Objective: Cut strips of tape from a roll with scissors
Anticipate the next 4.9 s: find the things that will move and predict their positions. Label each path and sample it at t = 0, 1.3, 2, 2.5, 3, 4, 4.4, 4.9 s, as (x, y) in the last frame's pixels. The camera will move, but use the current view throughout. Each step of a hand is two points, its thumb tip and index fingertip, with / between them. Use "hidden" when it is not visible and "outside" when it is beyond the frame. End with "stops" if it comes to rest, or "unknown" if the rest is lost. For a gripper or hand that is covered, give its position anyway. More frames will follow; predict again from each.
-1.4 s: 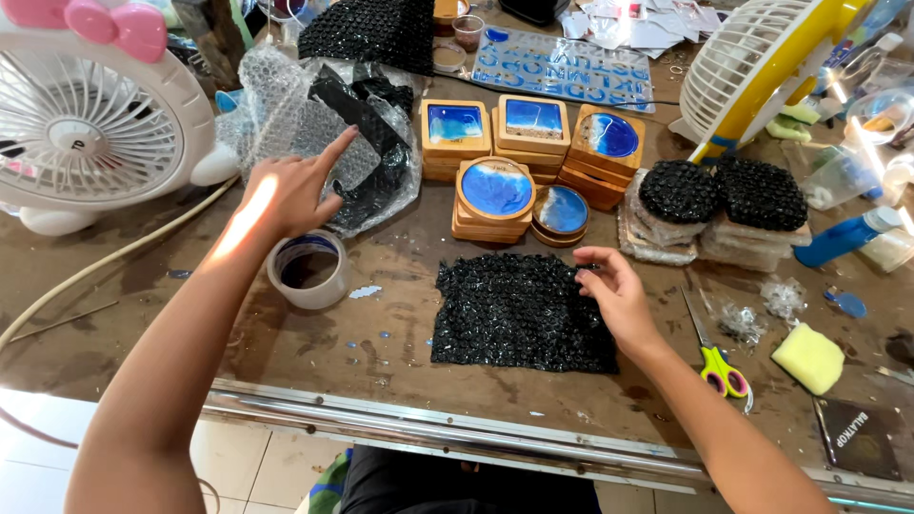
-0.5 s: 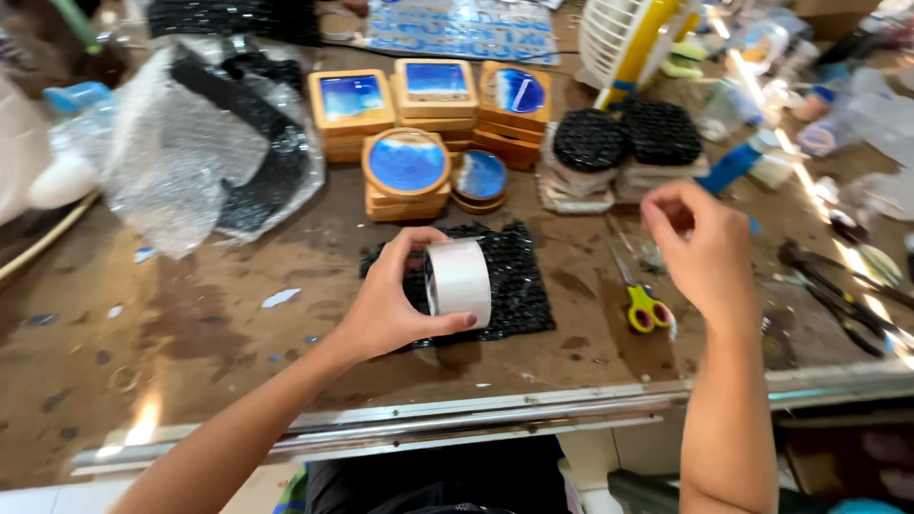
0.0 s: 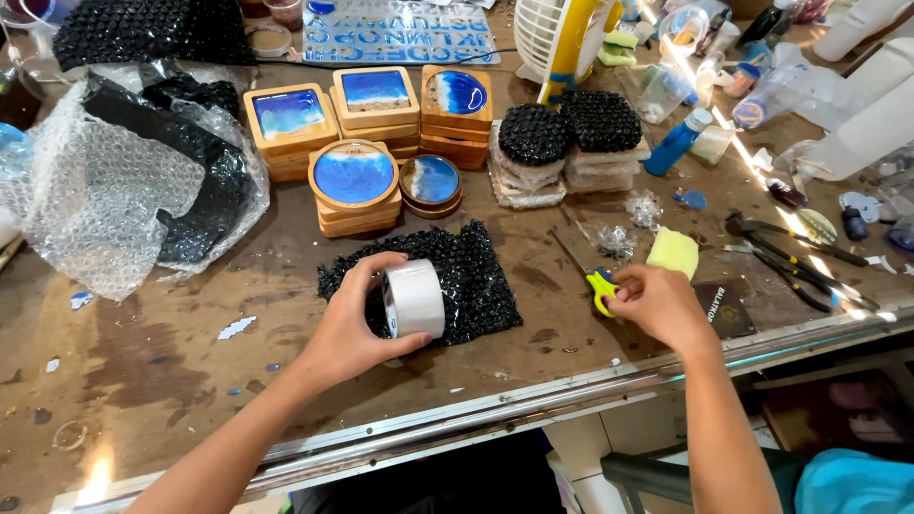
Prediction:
roll of clear tape: (410, 300) (419, 291) (408, 262) (421, 293) (428, 293) (404, 299) (405, 302) (395, 301)
yellow-handled scissors: (597, 281) (484, 236) (496, 268) (531, 246) (533, 244) (505, 257) (495, 254) (502, 261)
left hand: (425, 338)/(402, 263) (435, 301)/(425, 250) (429, 301)/(411, 224) (439, 309)/(418, 249) (442, 302)/(471, 266) (423, 309)/(429, 229) (422, 316)/(431, 237) (422, 288)/(425, 238)
right hand: (606, 307)/(615, 284) (437, 271)/(464, 229) (448, 252)/(476, 256) (470, 246)/(510, 234) (469, 242)/(512, 229) (523, 326)/(499, 256) (522, 318)/(504, 260) (524, 310)/(541, 264)

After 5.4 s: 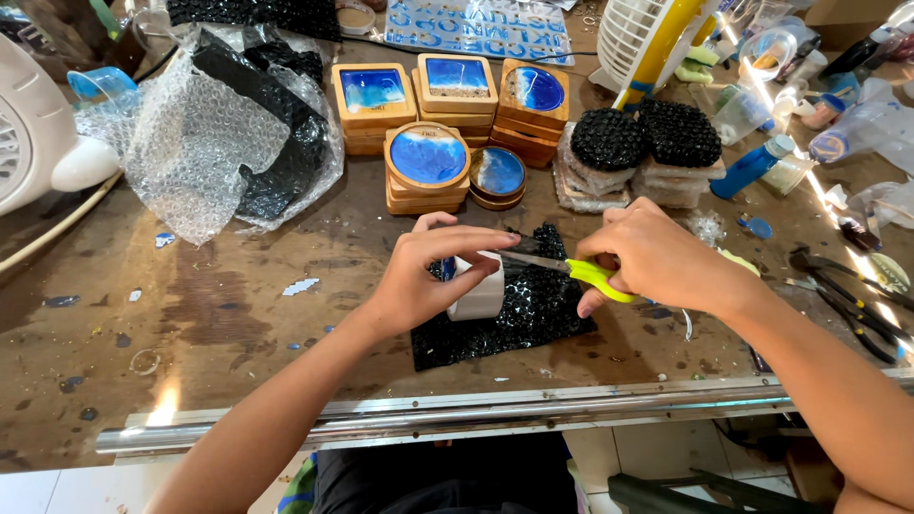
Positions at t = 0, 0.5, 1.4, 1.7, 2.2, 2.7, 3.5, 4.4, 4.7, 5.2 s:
roll of clear tape: (476, 286) (475, 284) (458, 291) (459, 289) (462, 286) (465, 283) (466, 286) (460, 292) stops
yellow-handled scissors: (574, 268) (613, 209) (524, 280) (416, 294) (444, 301) (561, 268) (547, 258) (546, 271) (548, 273) (583, 229)
left hand: (496, 264)/(511, 242) (496, 268)/(514, 237) (487, 262)/(473, 184) (476, 266)/(470, 188) (473, 252)/(457, 175) (482, 245)/(480, 222) (492, 255)/(489, 242) (491, 250)/(491, 233) (469, 268)/(490, 212) (477, 260)/(491, 212)
right hand: (585, 309)/(614, 281) (571, 263)/(586, 220) (465, 316)/(490, 285) (412, 315)/(414, 284) (396, 334)/(435, 276) (551, 335)/(554, 254) (561, 285)/(556, 246) (564, 291)/(559, 270) (543, 332)/(555, 265) (539, 272)/(559, 234)

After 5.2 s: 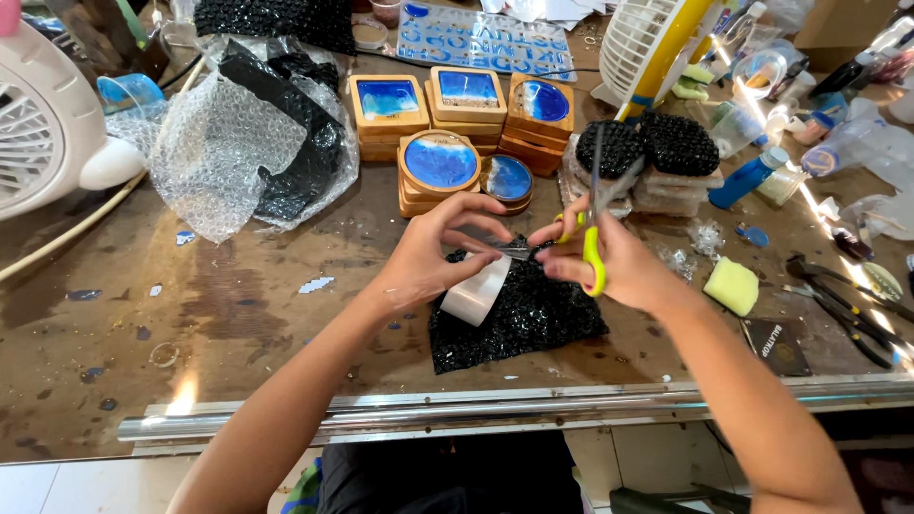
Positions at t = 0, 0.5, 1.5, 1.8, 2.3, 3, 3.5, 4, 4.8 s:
roll of clear tape: (474, 287) (472, 287) (470, 298) (469, 301) (472, 296) (464, 298) (463, 301) (467, 306) (474, 282)
yellow-handled scissors: (591, 228) (541, 283) (416, 273) (422, 270) (447, 241) (434, 254) (430, 255) (410, 242) (538, 231)
left hand: (491, 256)/(506, 211) (480, 249)/(501, 212) (475, 229)/(465, 208) (490, 273)/(483, 231) (494, 274)/(488, 234) (492, 272)/(484, 235) (493, 268)/(486, 233) (484, 234)/(464, 214) (489, 246)/(493, 203)
right hand: (549, 270)/(568, 234) (495, 319)/(518, 287) (426, 267)/(432, 255) (434, 256)/(444, 252) (419, 277)/(440, 226) (431, 275)/(442, 246) (434, 264)/(443, 232) (402, 247)/(420, 219) (491, 261)/(523, 230)

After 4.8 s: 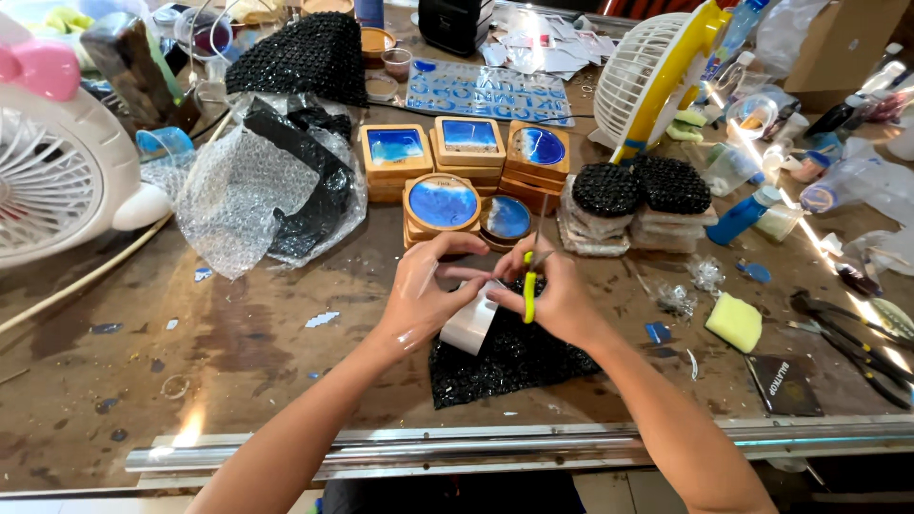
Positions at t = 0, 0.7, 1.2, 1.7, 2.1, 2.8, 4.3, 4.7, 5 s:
roll of clear tape: (470, 318) (480, 306) (486, 302) (488, 320) (492, 323) (492, 315) stops
yellow-handled scissors: (531, 270) (536, 268) (541, 258) (547, 260) (529, 279) (539, 266) (548, 277) (547, 283) (547, 291)
left hand: (484, 284)/(488, 243) (501, 326)/(497, 250) (485, 268)/(490, 262) (498, 309)/(496, 266) (492, 300)/(495, 273) (493, 284)/(495, 266) (480, 273)/(474, 241) (481, 279)/(477, 246) (483, 278)/(479, 247)
right hand: (487, 298)/(517, 268) (505, 278)/(528, 266) (503, 289)/(515, 255) (508, 295)/(515, 255) (498, 309)/(503, 264) (505, 286)/(513, 261) (574, 259)/(580, 278) (535, 291)/(573, 279) (540, 325)/(563, 285)

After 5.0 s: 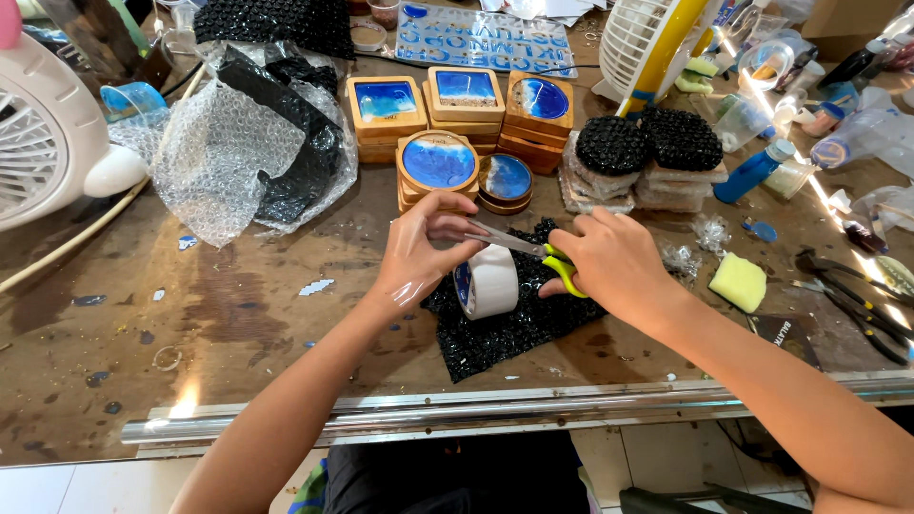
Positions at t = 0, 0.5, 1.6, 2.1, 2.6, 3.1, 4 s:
yellow-handled scissors: (548, 254) (557, 256) (532, 247) (529, 248) (534, 250) (574, 212) (545, 256)
left hand: (483, 242)/(478, 209) (487, 246)/(481, 214) (491, 245)/(452, 212) (488, 249)/(451, 210) (485, 251)/(451, 211) (490, 252)/(465, 206) (511, 293)/(487, 214)
right hand: (541, 290)/(566, 248) (551, 288)/(579, 255) (535, 280)/(552, 241) (525, 261)/(553, 244) (531, 263)/(556, 247) (522, 250)/(540, 208) (513, 249)/(536, 258)

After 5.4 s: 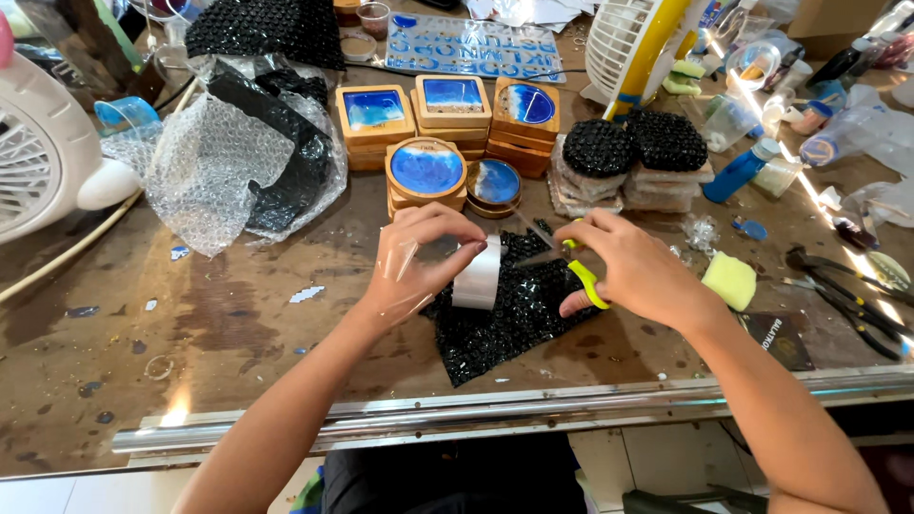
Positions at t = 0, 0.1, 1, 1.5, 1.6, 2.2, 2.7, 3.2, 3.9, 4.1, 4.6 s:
roll of clear tape: (476, 273) (476, 274) (468, 289) (468, 290) (467, 291) (470, 287) (470, 286) (469, 293) (467, 312) (473, 309) (473, 307)
yellow-handled scissors: (567, 254) (567, 257) (549, 266) (547, 267) (549, 269) (553, 284) (554, 275) (568, 178) (402, 252) (366, 251) (367, 255)
left hand: (483, 239)/(483, 237) (483, 240)/(485, 238) (481, 240)/(478, 242) (479, 245)/(478, 246) (478, 245)/(478, 247) (479, 238)/(482, 235) (486, 261)/(461, 169) (487, 266)/(470, 181) (483, 272)/(477, 259) (473, 276)/(468, 264) (468, 275)/(465, 266)
right hand: (559, 319)/(564, 245) (557, 318)/(567, 245) (560, 313)/(568, 264) (568, 303)/(576, 276) (564, 305)/(582, 276) (578, 324)/(569, 279) (574, 314)/(572, 264) (511, 206)/(548, 179) (405, 301)/(415, 276) (388, 297)/(388, 261) (395, 298)/(389, 261)

